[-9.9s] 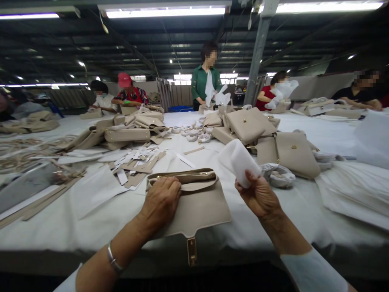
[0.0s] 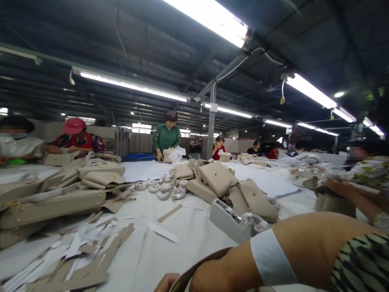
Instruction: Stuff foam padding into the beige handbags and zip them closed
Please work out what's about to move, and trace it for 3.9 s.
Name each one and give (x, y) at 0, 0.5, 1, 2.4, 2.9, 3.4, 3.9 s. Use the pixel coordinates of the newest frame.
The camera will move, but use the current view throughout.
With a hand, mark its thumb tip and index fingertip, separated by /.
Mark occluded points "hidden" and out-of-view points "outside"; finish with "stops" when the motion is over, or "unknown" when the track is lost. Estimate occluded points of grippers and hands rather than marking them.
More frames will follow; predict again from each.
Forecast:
beige handbag: (198, 274) outside outside (239, 281) (223, 261) (219, 272) outside
white foam padding: hidden hidden hidden (247, 269) (236, 273) (226, 276) (216, 279)
right hand: outside outside outside (254, 266)/(244, 268) unknown

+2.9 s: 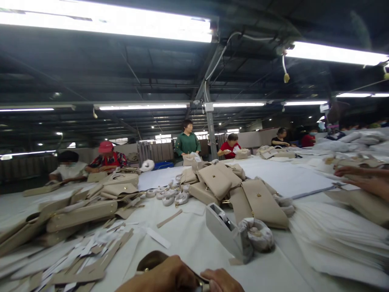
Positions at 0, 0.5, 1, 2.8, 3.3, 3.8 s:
beige handbag: (173, 274) (179, 285) outside outside (177, 291) (171, 280)
white foam padding: (184, 288) (176, 290) (169, 291) hidden hidden hidden
left hand: outside outside (145, 280)/(151, 256) unknown

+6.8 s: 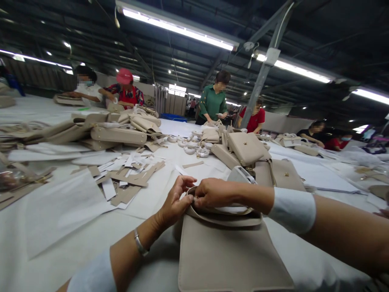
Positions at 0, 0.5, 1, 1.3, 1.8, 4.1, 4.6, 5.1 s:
beige handbag: (228, 242) (227, 246) (225, 248) (224, 246) (222, 248) (214, 186) (221, 183) (324, 161)
left hand: (193, 196)/(194, 182) (197, 200)/(198, 193) (199, 205)/(197, 209) (198, 203)/(194, 209) (197, 200)/(193, 206) unknown
right hand: (198, 205)/(201, 207) (203, 198)/(201, 197) (209, 201)/(202, 197) (227, 208)/(220, 206) (262, 214)/(258, 209) (244, 190)/(235, 187) (253, 180)/(244, 177) (349, 176)/(352, 174)

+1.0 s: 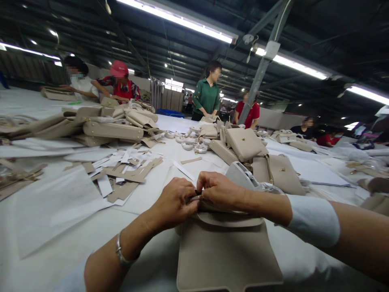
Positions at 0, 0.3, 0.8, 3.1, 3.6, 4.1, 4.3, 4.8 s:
beige handbag: (224, 242) (223, 240) (221, 242) (213, 182) (219, 179) (319, 156) (310, 170) (305, 177)
grey tape dispenser: (242, 176) (242, 176) (242, 176) (242, 176) (242, 176) (242, 176) (242, 176) (256, 193)
right hand: (208, 196)/(201, 192) (226, 203)/(218, 201) (260, 208)/(256, 203) (242, 185)/(233, 183) (251, 176)/(242, 172) (343, 171)/(345, 168) (334, 184)/(334, 182) (332, 188)/(331, 187)

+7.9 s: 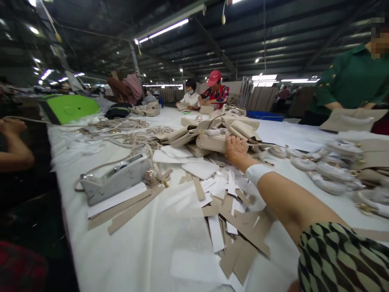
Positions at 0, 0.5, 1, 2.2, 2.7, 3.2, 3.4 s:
beige handbag: (218, 142) (229, 116) outside hidden hidden hidden hidden
right hand: (227, 155)/(227, 137) (244, 123)/(248, 106) outside unknown

